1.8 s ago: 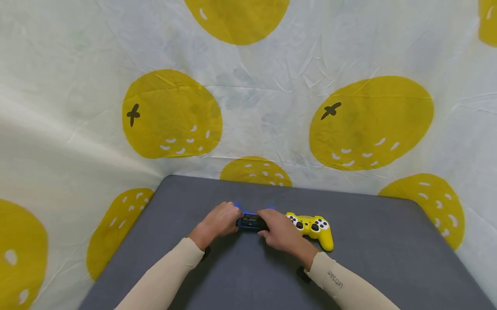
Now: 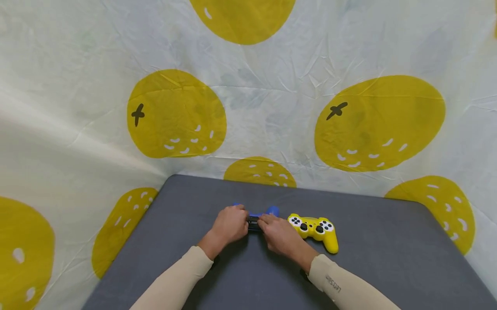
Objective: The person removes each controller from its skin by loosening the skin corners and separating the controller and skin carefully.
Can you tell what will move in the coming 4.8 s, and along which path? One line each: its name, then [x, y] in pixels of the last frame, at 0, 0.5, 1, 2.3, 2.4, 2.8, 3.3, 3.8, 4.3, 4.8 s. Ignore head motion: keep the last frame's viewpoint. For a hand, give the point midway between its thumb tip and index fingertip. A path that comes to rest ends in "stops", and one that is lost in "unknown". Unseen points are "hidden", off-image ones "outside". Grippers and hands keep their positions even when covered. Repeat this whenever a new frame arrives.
left hand: [249, 224] [249, 222] [239, 222] [246, 226] [249, 229] [248, 222] [240, 225] [236, 226] [246, 222] [254, 217]

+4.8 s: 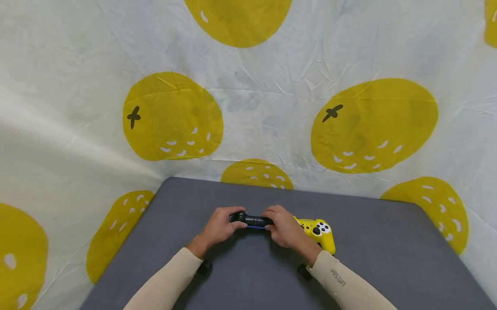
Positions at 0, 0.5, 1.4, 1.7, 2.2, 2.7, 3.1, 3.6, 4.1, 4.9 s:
black game controller: [252, 220] [254, 218] [254, 213] [255, 213] [254, 210] [256, 207] [257, 205] [256, 202] [255, 203] [252, 207]
blue silicone controller skin: [254, 226] [256, 225] [254, 222] [255, 221] [254, 218] [256, 212] [257, 210] [256, 206] [255, 207] [252, 210]
left hand: [251, 219] [252, 215] [252, 208] [249, 207] [249, 203] [248, 202] [249, 205] [247, 201] [247, 202] [245, 207]
right hand: [268, 223] [269, 220] [269, 217] [269, 218] [271, 214] [276, 209] [276, 207] [276, 205] [274, 205] [270, 208]

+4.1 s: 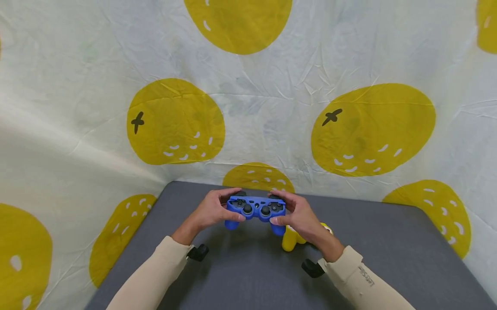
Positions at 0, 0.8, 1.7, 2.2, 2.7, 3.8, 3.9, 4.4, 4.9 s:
black game controller: [256, 205] [253, 209] [251, 213] [250, 215] [248, 216] stops
blue silicone controller skin: [256, 208] [253, 212] [250, 216] [249, 218] [248, 220] stops
left hand: [248, 204] [247, 209] [245, 214] [243, 216] stops
right hand: [275, 207] [271, 210] [268, 215] [267, 217] [266, 219] [265, 221] [265, 222] stops

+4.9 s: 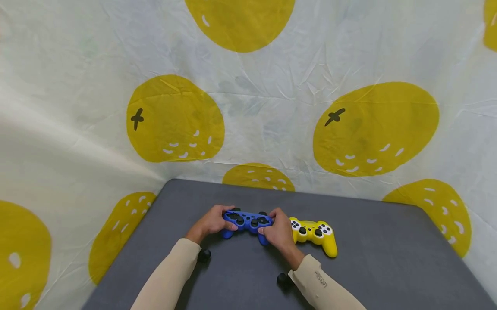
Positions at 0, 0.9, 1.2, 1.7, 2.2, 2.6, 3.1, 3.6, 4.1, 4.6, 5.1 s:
black game controller: [248, 218] [246, 218] [243, 217] [242, 215] [243, 215] [244, 215] [244, 215] [236, 215] stops
blue silicone controller skin: [247, 221] [246, 222] [246, 222] [246, 221] [246, 222] [246, 223] [245, 223] [238, 223] [241, 223] [235, 222] [235, 222]
right hand: [268, 224] [264, 223] [258, 221] [263, 217] [261, 221] [260, 226] [260, 222] [245, 218] [248, 214] [247, 220] [248, 218]

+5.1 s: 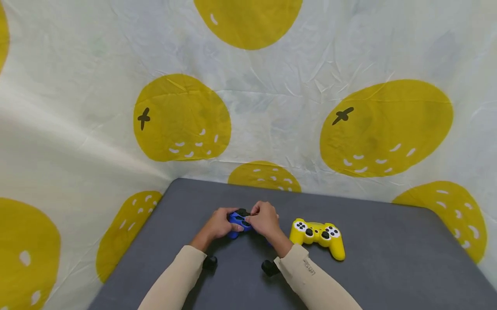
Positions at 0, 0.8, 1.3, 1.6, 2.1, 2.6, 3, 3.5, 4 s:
black game controller: [243, 214] [253, 217] stops
blue silicone controller skin: [241, 223] [251, 225] [251, 225] [251, 225] [251, 226] [250, 226] [250, 227] [252, 224] [251, 229]
left hand: [246, 220] [245, 222] [244, 222] [242, 223] [241, 228] [243, 231] [242, 231] [241, 228] [240, 233]
right hand: [254, 219] [274, 229] [274, 234] [273, 235] [272, 233] [268, 236] [269, 238] [272, 235] [271, 242]

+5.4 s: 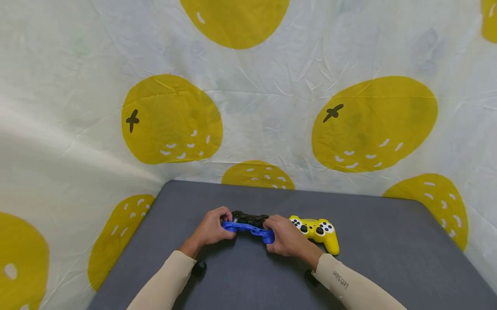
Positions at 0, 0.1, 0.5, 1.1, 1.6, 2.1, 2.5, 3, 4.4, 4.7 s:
blue silicone controller skin: [248, 228] [248, 229] [249, 230] [250, 230] [250, 231] [249, 231] [248, 231] [249, 235] [248, 239] [248, 240]
left hand: [238, 231] [238, 231] [239, 231] [239, 231] [238, 232] [237, 231] [236, 232] [235, 236] [236, 241] [236, 242]

